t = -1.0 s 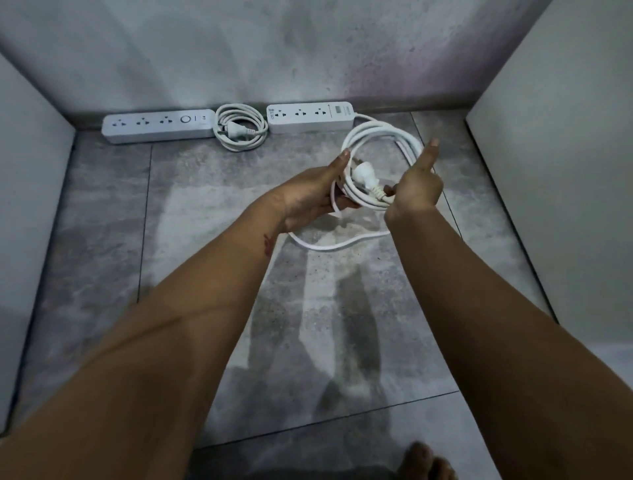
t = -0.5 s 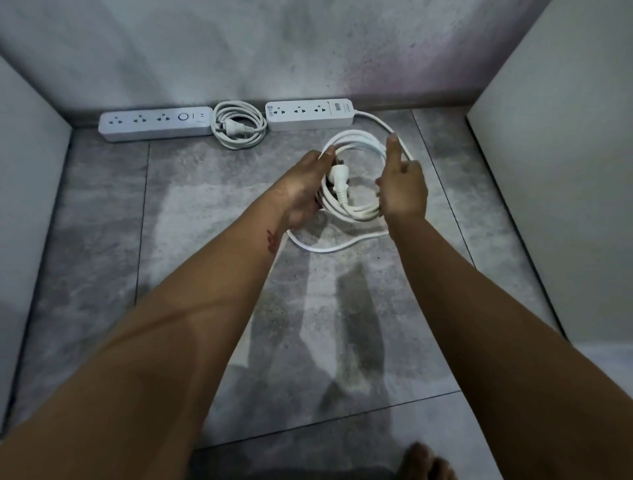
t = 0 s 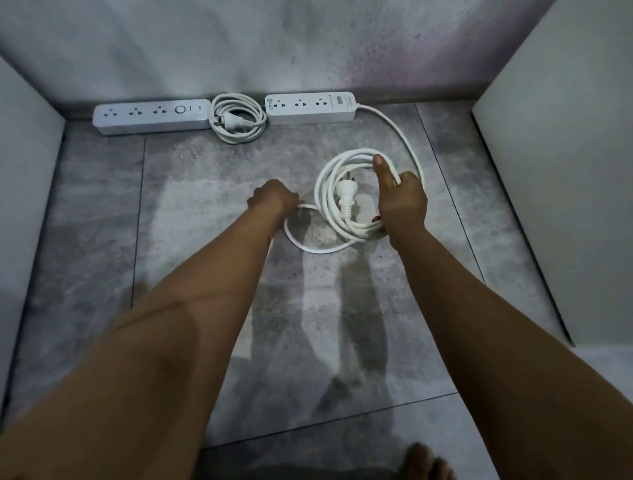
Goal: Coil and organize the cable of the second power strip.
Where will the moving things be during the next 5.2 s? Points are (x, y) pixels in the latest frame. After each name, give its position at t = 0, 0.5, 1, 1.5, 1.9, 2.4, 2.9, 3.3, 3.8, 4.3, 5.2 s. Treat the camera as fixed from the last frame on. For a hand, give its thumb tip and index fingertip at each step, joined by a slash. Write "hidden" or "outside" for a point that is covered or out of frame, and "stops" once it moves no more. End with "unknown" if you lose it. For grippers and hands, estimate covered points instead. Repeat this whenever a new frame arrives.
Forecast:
white power cable with plug: (354, 195) (339, 203) (342, 200) (356, 183) (361, 182) (385, 176) (392, 173) (392, 185) (400, 170) (398, 157) (390, 165)
left hand: (298, 195)/(285, 202) (310, 199)/(311, 200) (348, 152)/(348, 165) (352, 162)/(355, 186) (366, 157)/(364, 165) (359, 125)/(379, 173) (382, 142)/(385, 162) (403, 156)/(399, 166) (397, 147)/(391, 178) (386, 142)/(388, 153) (385, 142)/(370, 136)
right hand: (378, 154)/(384, 187) (360, 163)/(371, 194) (356, 152)/(359, 171) (384, 141)/(373, 170) (391, 138)/(390, 159) (430, 130)/(405, 163) (434, 174)/(401, 188) (399, 168)/(407, 136) (423, 153)/(435, 151) (410, 142)/(413, 161) (406, 142)/(409, 149)

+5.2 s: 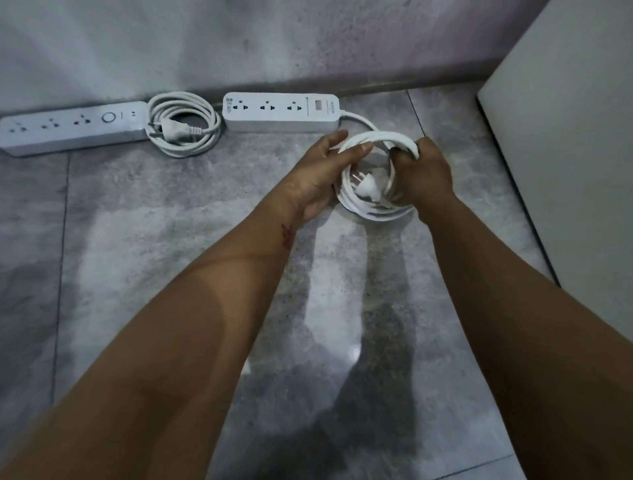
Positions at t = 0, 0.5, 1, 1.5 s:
white power cable with plug: (377, 176) (380, 160) (370, 142) (366, 111)
short white power strip: (281, 111) (281, 111) (287, 108) (271, 101)
left hand: (368, 151)/(350, 139) (348, 140)/(358, 150) (316, 128)/(305, 114) (305, 133)/(288, 108)
right hand: (396, 146)/(400, 154) (386, 152)/(380, 164) (383, 147)/(371, 163) (382, 115)/(379, 127)

